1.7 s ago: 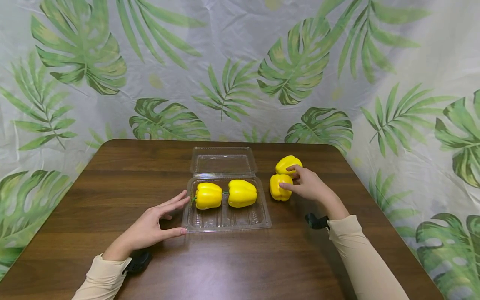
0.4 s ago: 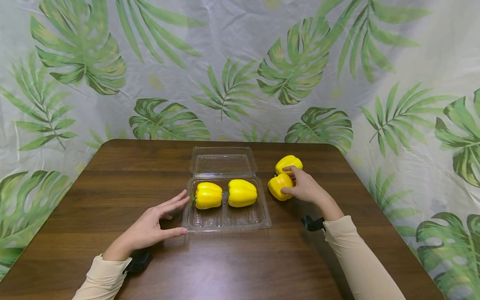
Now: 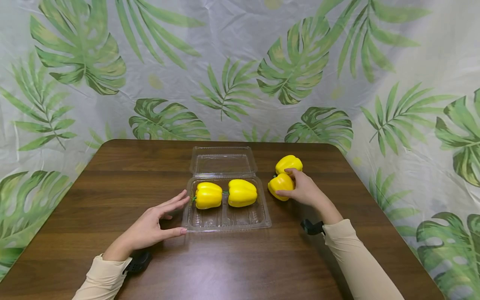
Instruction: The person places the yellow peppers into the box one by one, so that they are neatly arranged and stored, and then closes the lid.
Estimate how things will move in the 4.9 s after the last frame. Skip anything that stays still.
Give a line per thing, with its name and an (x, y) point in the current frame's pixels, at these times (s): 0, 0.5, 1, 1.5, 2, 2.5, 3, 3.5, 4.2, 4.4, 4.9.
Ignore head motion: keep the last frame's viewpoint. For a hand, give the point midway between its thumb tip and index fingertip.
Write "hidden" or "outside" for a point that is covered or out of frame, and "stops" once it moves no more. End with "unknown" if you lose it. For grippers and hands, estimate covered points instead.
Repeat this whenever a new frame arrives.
yellow bell pepper: (281, 187) (281, 186) (281, 186) (281, 185) (281, 183) (278, 183) (273, 186) (267, 192) (257, 200) (254, 203) (250, 209)
right hand: (283, 180) (284, 182) (283, 182) (284, 180) (283, 179) (279, 180) (274, 184) (267, 188) (258, 198) (255, 200) (250, 207)

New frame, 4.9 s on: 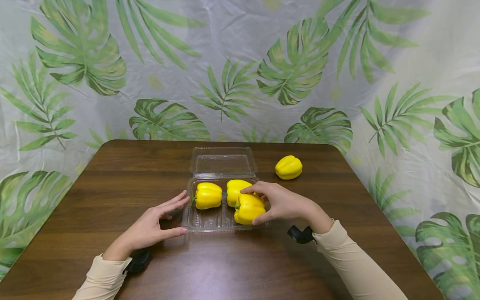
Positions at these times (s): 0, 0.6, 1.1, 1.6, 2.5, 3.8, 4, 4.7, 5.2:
right hand: (250, 207) (248, 209) (247, 210) (248, 210) (257, 191) (288, 163) stops

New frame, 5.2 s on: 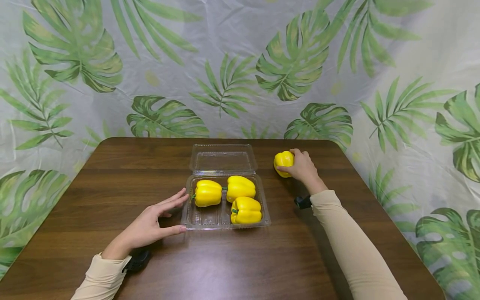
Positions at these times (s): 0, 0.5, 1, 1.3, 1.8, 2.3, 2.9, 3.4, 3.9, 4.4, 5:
yellow bell pepper: (285, 164) (284, 164) (283, 162) (280, 161) (273, 160) (262, 164) (248, 173) (234, 186) (220, 196) (216, 206) (215, 210)
right hand: (287, 158) (287, 158) (286, 156) (283, 155) (276, 155) (265, 159) (249, 169) (234, 182) (221, 193) (215, 203) (214, 209)

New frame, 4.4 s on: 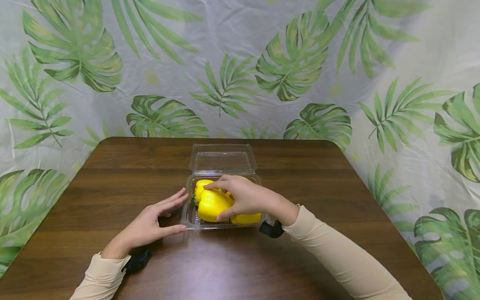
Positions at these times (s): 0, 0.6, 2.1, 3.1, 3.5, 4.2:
left hand: (192, 210) (191, 210) (191, 210) (188, 168) (193, 165) (198, 168)
right hand: (215, 203) (213, 208) (212, 210) (259, 162) (260, 163) (257, 167)

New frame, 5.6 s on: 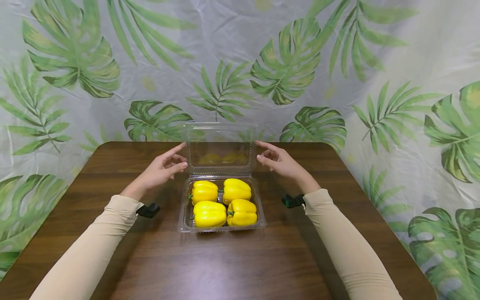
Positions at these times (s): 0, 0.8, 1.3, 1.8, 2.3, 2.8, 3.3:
clear plastic box with hinged lid: (221, 184) (220, 191) (220, 198) stops
left hand: (190, 154) (183, 167) (182, 190) (186, 206) stops
right hand: (259, 150) (265, 165) (266, 191) (265, 204) (264, 206) (261, 200) (260, 201)

